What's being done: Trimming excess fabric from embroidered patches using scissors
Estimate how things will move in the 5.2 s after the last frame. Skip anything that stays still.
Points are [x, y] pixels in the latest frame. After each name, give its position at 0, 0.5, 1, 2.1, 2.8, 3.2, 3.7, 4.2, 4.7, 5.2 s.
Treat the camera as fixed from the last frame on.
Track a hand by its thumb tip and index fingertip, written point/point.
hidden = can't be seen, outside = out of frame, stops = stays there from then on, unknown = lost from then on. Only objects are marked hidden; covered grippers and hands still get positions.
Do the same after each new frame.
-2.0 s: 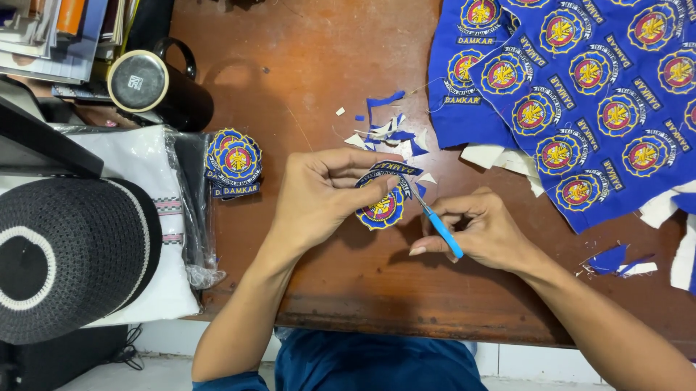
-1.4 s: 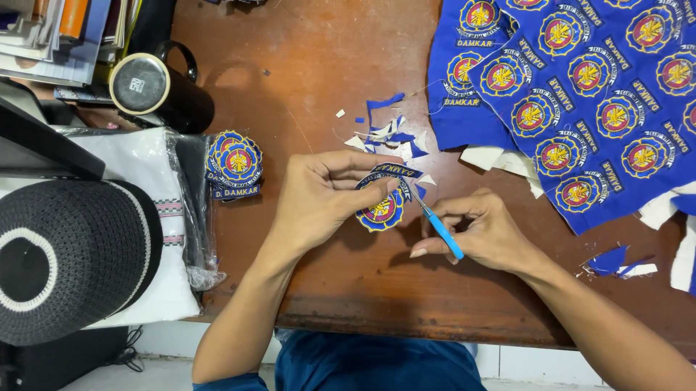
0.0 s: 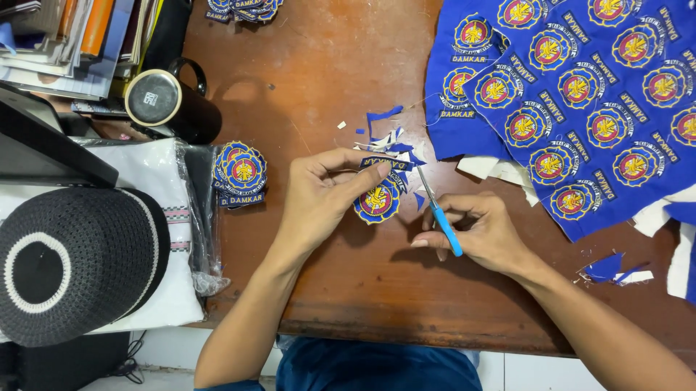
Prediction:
embroidered DAMKAR patch: [378, 192] [401, 198] [412, 211] stops
left hand: [392, 172]/[386, 160] [409, 174]/[404, 165] [420, 185]/[416, 175] stops

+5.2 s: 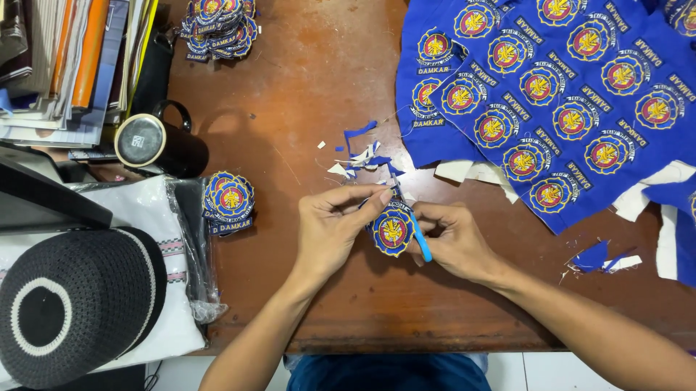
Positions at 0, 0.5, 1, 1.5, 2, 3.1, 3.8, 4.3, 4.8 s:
embroidered DAMKAR patch: [391, 226] [389, 227] [390, 230] [389, 229] [390, 230] [368, 223] [351, 220] stops
left hand: [392, 197]/[388, 187] [392, 198]/[390, 187] [394, 202]/[391, 191] [393, 200]/[391, 191] [395, 201]/[393, 192] [381, 198]/[377, 185] [376, 197]/[371, 193] stops
right hand: [391, 244]/[403, 244] [394, 253]/[404, 244] [392, 253]/[405, 247] [390, 251]/[403, 247] [391, 255]/[405, 248] [393, 257]/[399, 243] [394, 259]/[401, 247] [393, 257]/[404, 247] [390, 254]/[404, 248]

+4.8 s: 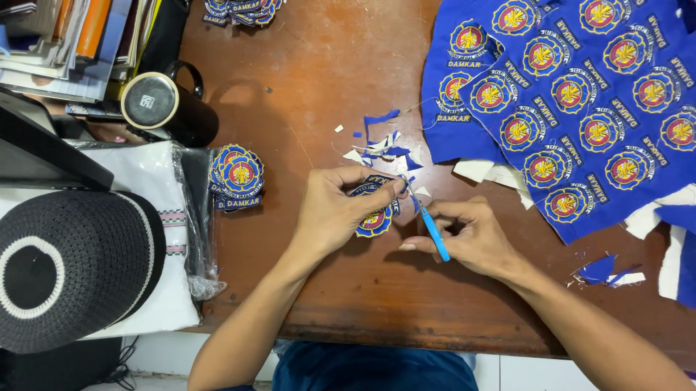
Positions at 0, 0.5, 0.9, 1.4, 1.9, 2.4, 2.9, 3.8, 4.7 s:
embroidered DAMKAR patch: [373, 209] [374, 200] [366, 191] [364, 193] [394, 203] [423, 219] [422, 214] [417, 194] [425, 178]
blue-handled scissors: [425, 217] [436, 209] [430, 202] [426, 203] [454, 186] [458, 188] [462, 184] [467, 180] [484, 177]
left hand: [400, 187]/[395, 184] [397, 178]/[396, 172] [398, 188]/[399, 162] [391, 190]/[390, 164] [410, 187]/[414, 173] [425, 200]/[421, 182] [418, 182]/[417, 180] [418, 185]/[409, 159] [426, 192]/[425, 189]
right hand: [406, 247]/[420, 242] [412, 238]/[422, 223] [446, 217]/[431, 195] [448, 215]/[435, 196] [421, 204]/[429, 185] [430, 201]/[440, 185] [431, 196]/[442, 181] [430, 194]/[444, 182] [439, 185]/[454, 176]

